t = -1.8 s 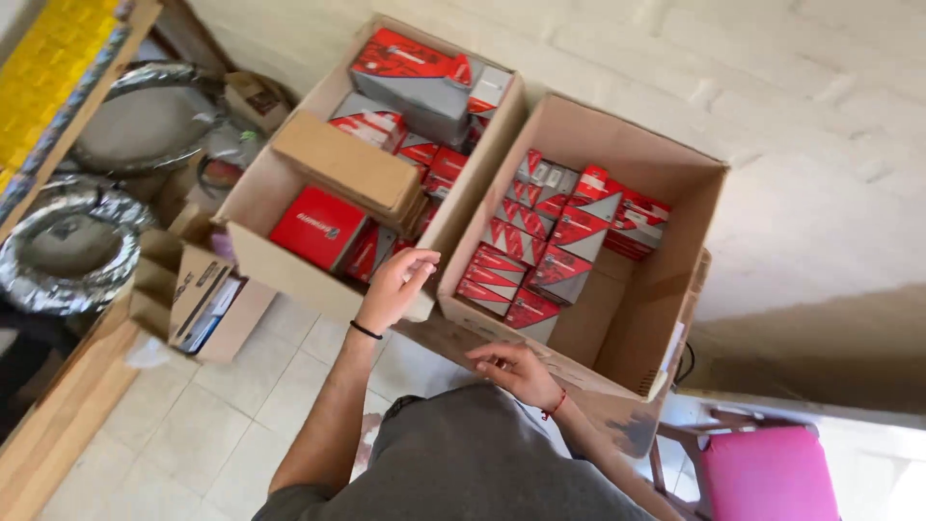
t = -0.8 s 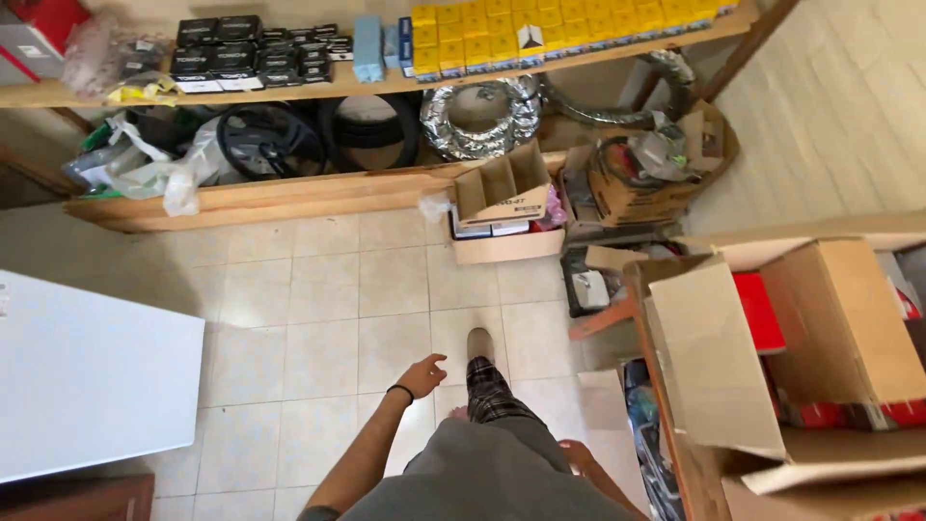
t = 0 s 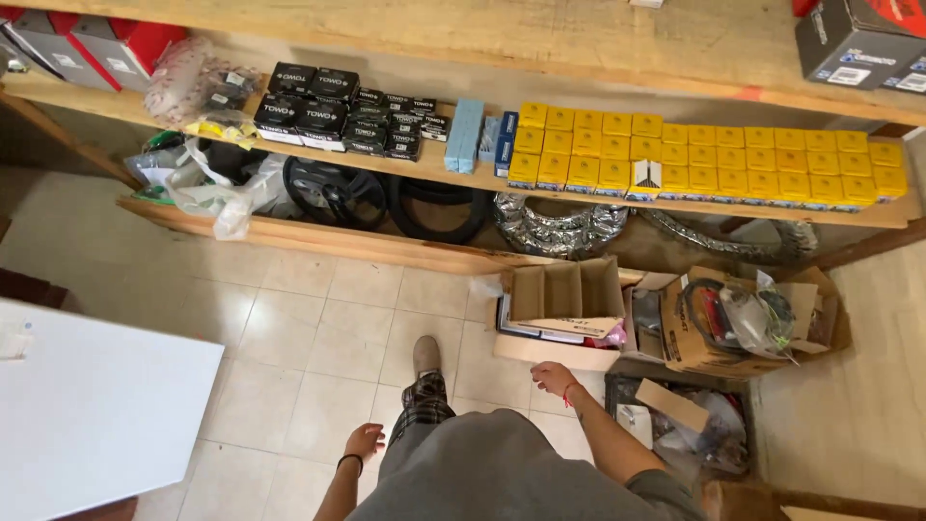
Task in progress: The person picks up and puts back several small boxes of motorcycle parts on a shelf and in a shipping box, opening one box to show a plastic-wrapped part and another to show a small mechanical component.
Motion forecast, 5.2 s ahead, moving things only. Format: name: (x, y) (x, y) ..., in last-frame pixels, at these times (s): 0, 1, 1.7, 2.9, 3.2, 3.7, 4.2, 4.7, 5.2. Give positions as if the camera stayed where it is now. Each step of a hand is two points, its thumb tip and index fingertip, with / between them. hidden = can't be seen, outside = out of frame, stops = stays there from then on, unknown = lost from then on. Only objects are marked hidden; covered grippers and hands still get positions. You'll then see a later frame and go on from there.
small red and grey Catimoto box with patterned side: hidden outside outside outside (543, 73) (567, 218) (647, 382) outside outside
left hand: (379, 423)/(389, 422) outside/(476, 5) outside outside (541, 66)/(564, 71) (616, 206)/(593, 249) (615, 375)/(672, 362) outside outside
right hand: (531, 372)/(527, 373) (517, 307)/(510, 309) (541, 260)/(533, 260) (500, 307)/(502, 312) (528, 254)/(547, 253) (539, 217)/(605, 258) (593, 396)/(671, 454) outside outside

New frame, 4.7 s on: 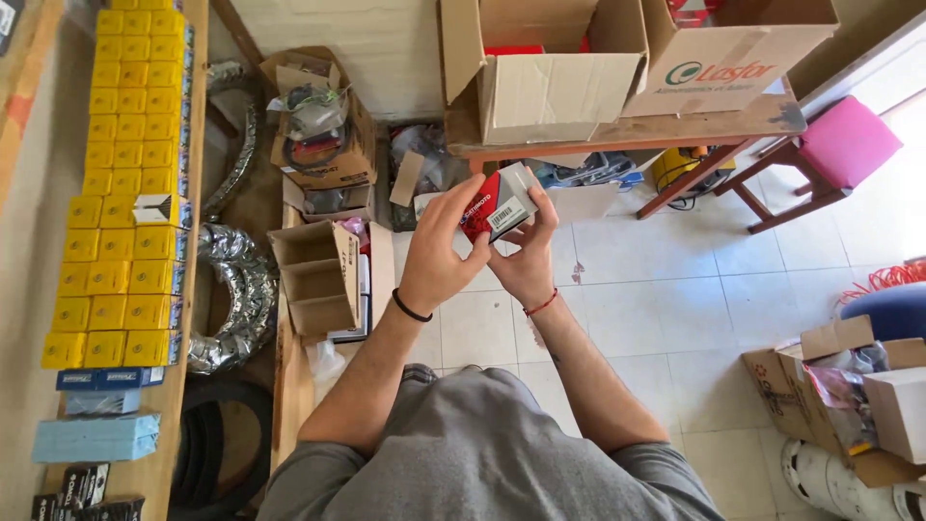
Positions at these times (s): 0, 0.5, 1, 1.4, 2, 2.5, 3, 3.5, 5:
small red and grey Catimoto box with patterned side: (498, 204) (555, 161) (558, 77) (562, 28) outside outside outside outside outside
silver metal flanged intake pipe: hidden hidden hidden (552, 59) outside outside outside outside outside
left hand: (488, 234)/(483, 176) (528, 185)/(540, 132) (510, 67)/(546, 56) (529, 28)/(534, 49) (596, 29)/outside outside outside outside outside
right hand: (479, 236)/(538, 187) (525, 199)/(587, 150) (527, 130)/(592, 75) (536, 104)/(587, 43) (595, 50)/outside (610, 22)/outside outside outside outside

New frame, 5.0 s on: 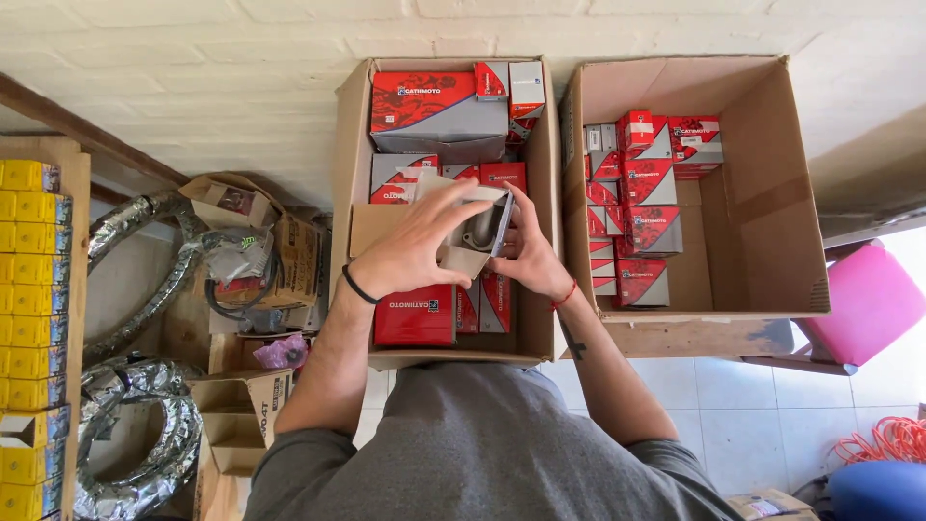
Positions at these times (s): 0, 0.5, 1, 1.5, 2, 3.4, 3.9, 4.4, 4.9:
small red and grey Catimoto box with patterned side: (479, 226) (487, 216) (479, 212) (483, 210) (456, 163) (458, 189) (465, 184) stops
left hand: (468, 286)/(490, 203) (477, 217)/(476, 175) (477, 226)/(482, 202) (485, 224)/(485, 203) (467, 190)/(434, 147) (350, 178)/(365, 171) (350, 177)/(372, 179) stops
right hand: (484, 263)/(507, 180) (488, 259)/(513, 175) (479, 256)/(507, 171) (479, 253)/(505, 173) (502, 203)/(536, 141) (449, 174)/(472, 174) (475, 178)/(482, 185) (470, 176)/(491, 184) (476, 176)/(492, 183)

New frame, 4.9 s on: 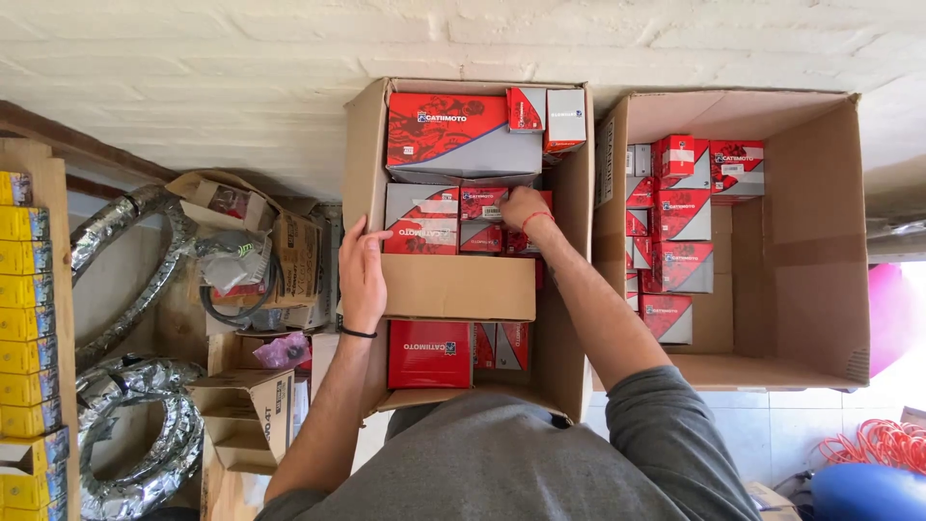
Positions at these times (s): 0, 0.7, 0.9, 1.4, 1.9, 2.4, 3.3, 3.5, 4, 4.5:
left hand: (370, 240)/(390, 236) (363, 231)/(391, 230) (333, 225)/(365, 223) (295, 382)/(303, 377) outside outside outside outside outside outside
right hand: (496, 201)/(511, 205) (604, 262)/(592, 251) (613, 358)/(602, 344) (479, 469)/(464, 466) (499, 445)/(500, 443) (420, 490)/(426, 483) outside outside outside outside

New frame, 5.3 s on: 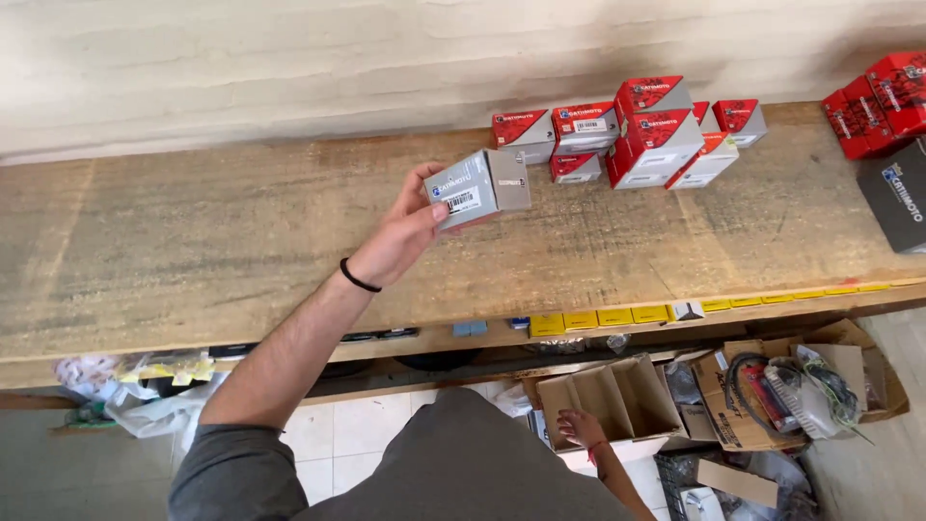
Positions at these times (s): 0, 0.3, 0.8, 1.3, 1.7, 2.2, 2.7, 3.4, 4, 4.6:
small grey and red Catimoto box: (477, 190) (545, 260) (679, 382) outside outside outside outside outside outside outside
left hand: (443, 210)/(444, 172) (495, 263)/(523, 251) (663, 403)/(647, 354) outside outside outside outside outside outside outside
right hand: (562, 410)/(556, 412) (591, 438)/(586, 432) (658, 452)/(656, 435) (652, 516)/outside outside outside outside outside outside outside

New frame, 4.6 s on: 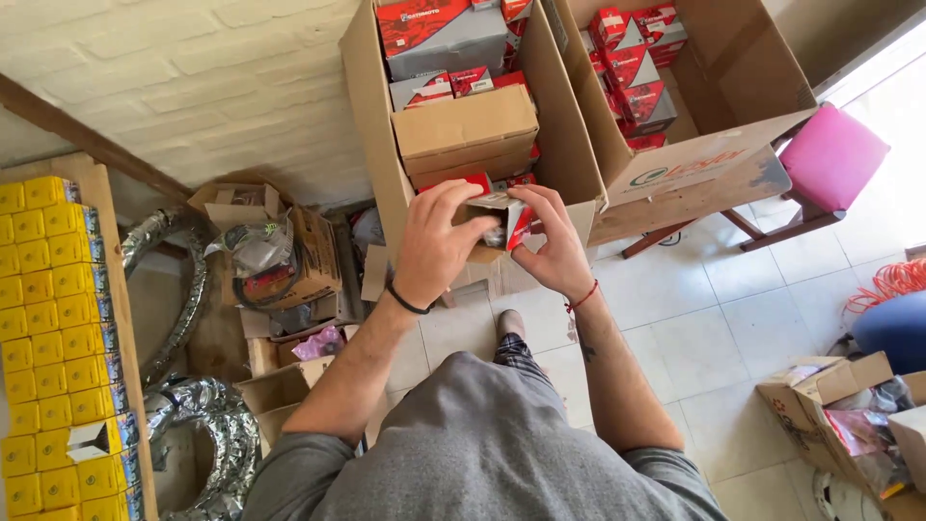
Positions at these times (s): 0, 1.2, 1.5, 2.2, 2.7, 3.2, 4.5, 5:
small grey and red Catimoto box: (501, 221) (530, 124) (521, 103) (489, 98) (483, 101) (480, 88) (499, 85) (498, 96)
plastic-wrapped small part: (492, 233) (506, 93) (506, 94) (455, 103) (452, 120) (457, 83) hidden hidden
left hand: (495, 224)/(490, 225) (485, 106)/(492, 73) (486, 99)/(504, 87) (439, 99)/(456, 84) (439, 118)/(456, 104) (433, 78)/(452, 61) (466, 129)/(480, 73) (484, 119)/(476, 55)
right hand: (519, 248)/(509, 190) (542, 148)/(537, 93) (528, 128)/(532, 71) (503, 126)/(495, 63) (501, 126)/(489, 67) (490, 123)/(488, 65) (515, 97)/(507, 61) (524, 95)/(513, 75)

